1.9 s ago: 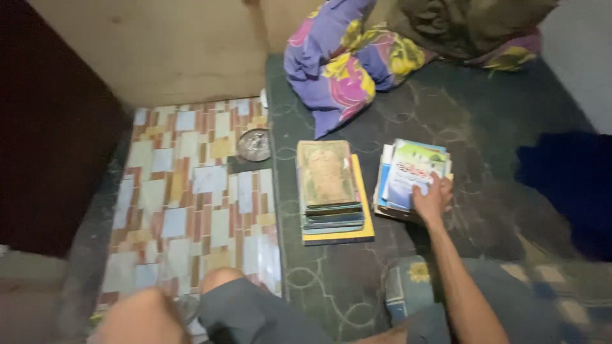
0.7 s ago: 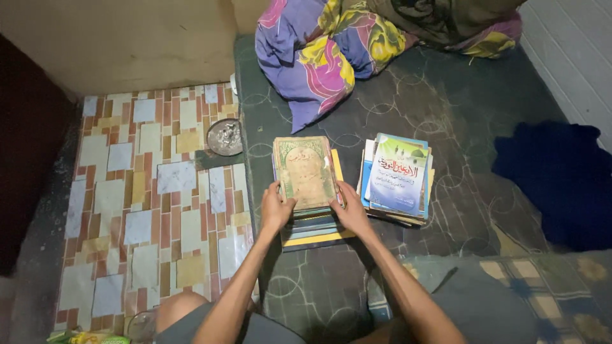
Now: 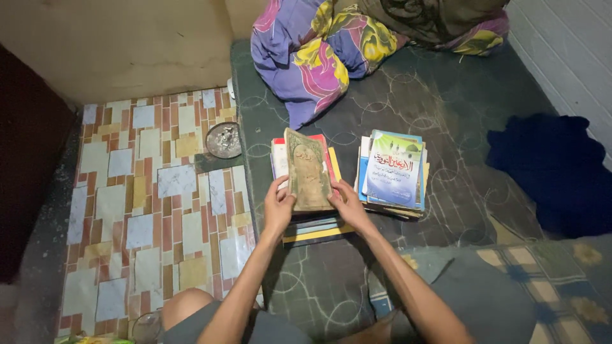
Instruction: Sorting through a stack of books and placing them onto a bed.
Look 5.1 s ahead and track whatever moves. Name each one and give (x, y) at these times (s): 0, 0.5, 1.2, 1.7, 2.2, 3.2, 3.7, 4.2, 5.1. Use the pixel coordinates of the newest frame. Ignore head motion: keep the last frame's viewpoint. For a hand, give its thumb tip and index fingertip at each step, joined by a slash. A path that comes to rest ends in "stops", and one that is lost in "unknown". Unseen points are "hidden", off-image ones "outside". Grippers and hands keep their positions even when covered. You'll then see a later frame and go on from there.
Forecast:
worn tan book with green border: (309, 172) (365, 171) (395, 168) (408, 169) hidden hidden hidden hidden hidden
pale blue book with yellow frame: hidden (292, 177) (301, 180) (314, 192) (390, 157) (400, 159) hidden hidden hidden
red book: (280, 143) (280, 143) (280, 143) (280, 143) (280, 143) (346, 166) (394, 162) (399, 170) (415, 156)
aqua illustrated book with red title: hidden hidden hidden hidden hidden (299, 160) (299, 160) (301, 175) (348, 170)
left hand: (294, 196)/(289, 176) (329, 195)/(322, 176) (302, 210)/(289, 182) (294, 212)/(285, 184) (313, 196)/(303, 169) (310, 195)/(301, 173) (313, 195)/(305, 172) (288, 199)/(270, 179) (302, 196)/(301, 180)
right hand: (330, 197)/(333, 182) (389, 176)/(386, 167) (408, 179)/(425, 169) (333, 208)/(343, 188) (405, 171)/(411, 156) (356, 190)/(357, 173) (398, 172)/(403, 159) (399, 183)/(416, 165) (363, 182)/(365, 171)

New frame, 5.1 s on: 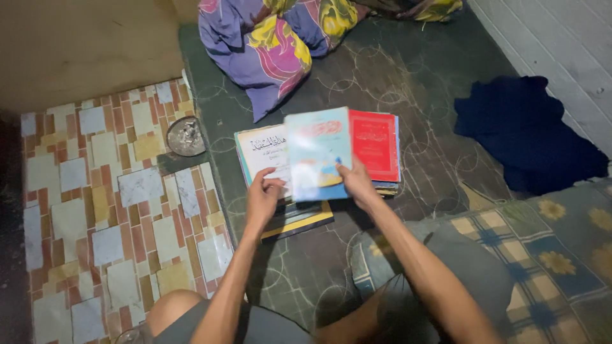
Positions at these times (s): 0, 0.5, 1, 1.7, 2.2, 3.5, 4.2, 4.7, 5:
aqua illustrated book with red title: (318, 154) (366, 145) (365, 151) (362, 140) stops
white booklet with black Arabic title: (267, 156) (270, 164) (279, 166) (291, 193) (311, 250) (299, 238) (286, 229) stops
peach book with mosque picture: hidden hidden hidden (277, 140) (277, 140) (277, 140) (277, 140) (277, 140) (264, 116)
stack of books with large yellow base: (292, 212) (292, 212) (292, 212) (292, 212) (287, 196) (283, 172) (260, 148) stops
left hand: (277, 186)/(274, 170) (268, 193)/(234, 173) (261, 189)/(252, 176) (281, 192)/(276, 175) (270, 215)/(257, 221) (264, 191)/(260, 192) (273, 191)/(255, 167) (263, 164)/(263, 143) (262, 160)/(266, 149)
right hand: (338, 165)/(338, 154) (380, 156)/(393, 140) (363, 160)/(379, 138) (323, 193)/(318, 179) (324, 242)/(313, 228) (311, 220)/(309, 208) (299, 215)/(299, 197) (306, 195)/(303, 186) (309, 182)/(306, 175)

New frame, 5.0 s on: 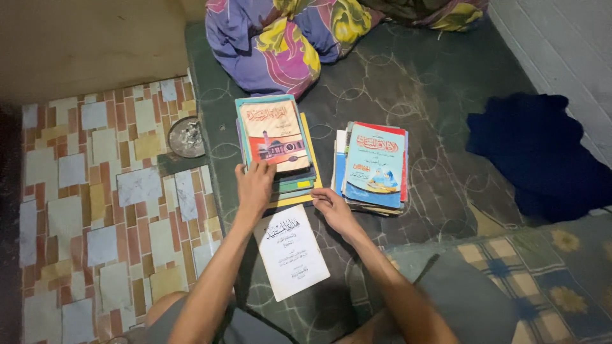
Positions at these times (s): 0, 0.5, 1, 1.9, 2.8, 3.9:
peach book with mosque picture: (274, 135) (309, 171) (363, 159) (356, 179) stops
turquoise book with black border: (263, 99) (263, 99) (263, 99) (235, 149) (280, 248) (262, 273)
left hand: (268, 175)/(273, 164) (299, 219)/(305, 207) (281, 196)/(275, 170) (244, 183)/(245, 169) (278, 266)/(269, 234) (236, 196)/(227, 168)
right hand: (315, 201)/(313, 192) (335, 179)/(336, 160) (382, 169)/(390, 156) (299, 202)/(297, 191) (309, 231)/(314, 211) (276, 228)/(282, 209)

